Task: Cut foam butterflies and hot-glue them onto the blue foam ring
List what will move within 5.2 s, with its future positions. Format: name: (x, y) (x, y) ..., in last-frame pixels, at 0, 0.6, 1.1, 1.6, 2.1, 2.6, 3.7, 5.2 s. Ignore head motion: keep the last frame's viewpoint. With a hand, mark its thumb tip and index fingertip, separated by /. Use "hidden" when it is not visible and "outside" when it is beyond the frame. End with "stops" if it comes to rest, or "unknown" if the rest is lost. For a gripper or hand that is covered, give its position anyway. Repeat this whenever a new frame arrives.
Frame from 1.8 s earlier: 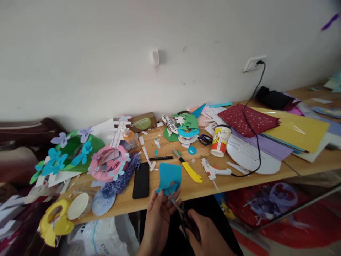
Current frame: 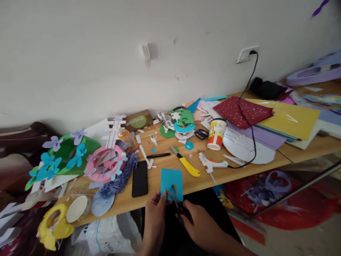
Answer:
black-handled scissors: (178, 205) (178, 210) (180, 209) (182, 209) (181, 207) (180, 207) (183, 207) (182, 198)
blue foam butterfly piece: (171, 186) (175, 190) (177, 191) (178, 193) (179, 195) (174, 193) (170, 192) (151, 205)
left hand: (167, 192)/(168, 192) (167, 196)/(168, 197) (168, 195)/(170, 197) (169, 194)/(172, 199) (169, 193)/(171, 197) (167, 198)/(169, 203) (167, 194)/(169, 203) (146, 195)/(150, 212)
right hand: (183, 216)/(180, 215) (183, 219)/(176, 211) (186, 214)/(178, 208) (185, 215)/(180, 210) (187, 213)/(182, 206) (188, 216)/(183, 215) (192, 215)/(187, 213) (192, 199)/(185, 195)

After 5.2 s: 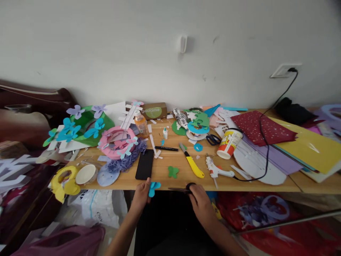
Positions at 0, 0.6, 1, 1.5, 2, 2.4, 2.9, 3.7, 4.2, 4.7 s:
black-handled scissors: (185, 190) (181, 162) (182, 170) stops
blue foam butterfly piece: (154, 188) (163, 175) (164, 164) (167, 169) stops
white hot glue gun: (216, 171) (216, 171) (216, 171) (216, 171) (214, 173) (193, 174) (178, 168) (179, 167) (178, 168) hidden
left hand: (150, 178)/(151, 194) (165, 171)/(161, 174) (160, 171)/(166, 167) (164, 175)/(167, 167) (174, 184)/(172, 170) (180, 189)/(179, 174) (180, 193)/(178, 175) (180, 193)/(178, 175) (179, 192)/(177, 175) (172, 188)/(173, 178)
right hand: (192, 194)/(186, 189) (188, 164)/(186, 166) (177, 175)/(174, 170) (188, 183)/(184, 174) (224, 177)/(217, 170) (197, 179)/(192, 172) (179, 172)/(181, 170) stops

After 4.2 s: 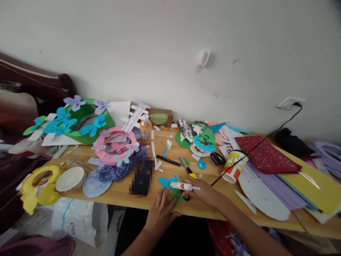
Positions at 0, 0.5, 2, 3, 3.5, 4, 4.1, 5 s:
green foam butterfly: (177, 196) (172, 197) (172, 215) outside outside (179, 233) (174, 218) (168, 187)
white hot glue gun: (182, 186) hidden (223, 188) stops
left hand: (178, 215)/(179, 194) (171, 209)/(173, 197) (163, 212)/(164, 210) outside unknown

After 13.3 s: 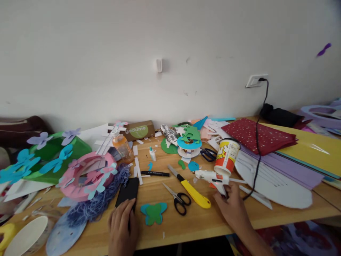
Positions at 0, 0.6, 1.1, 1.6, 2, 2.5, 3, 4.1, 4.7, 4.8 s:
white hot glue gun: (214, 179) (210, 178) (213, 176) (212, 175) (211, 175) (211, 175) (211, 174) (272, 182) (263, 212) (258, 210)
green foam scrap sheet: (190, 134) (191, 131) (176, 124) (165, 130) (174, 126) (175, 125) hidden (143, 142) stops
blue foam ring craft: (189, 144) (189, 144) (186, 141) (178, 141) (187, 139) (187, 139) (187, 139) (205, 140) (197, 179) (195, 179)
left hand: (132, 216)/(135, 203) (181, 138)/(187, 134) (165, 124)/(166, 127) (169, 128)/(166, 125) (171, 137)/(171, 129) (169, 133)/(171, 131) unknown
right hand: (216, 191)/(221, 184) (213, 187)/(211, 180) (216, 184)/(213, 181) (216, 184)/(212, 179) (215, 185)/(212, 178) (214, 185)/(211, 178) (215, 185)/(211, 177) (255, 183)/(245, 182) (254, 219)/(249, 207) (255, 219)/(249, 208)

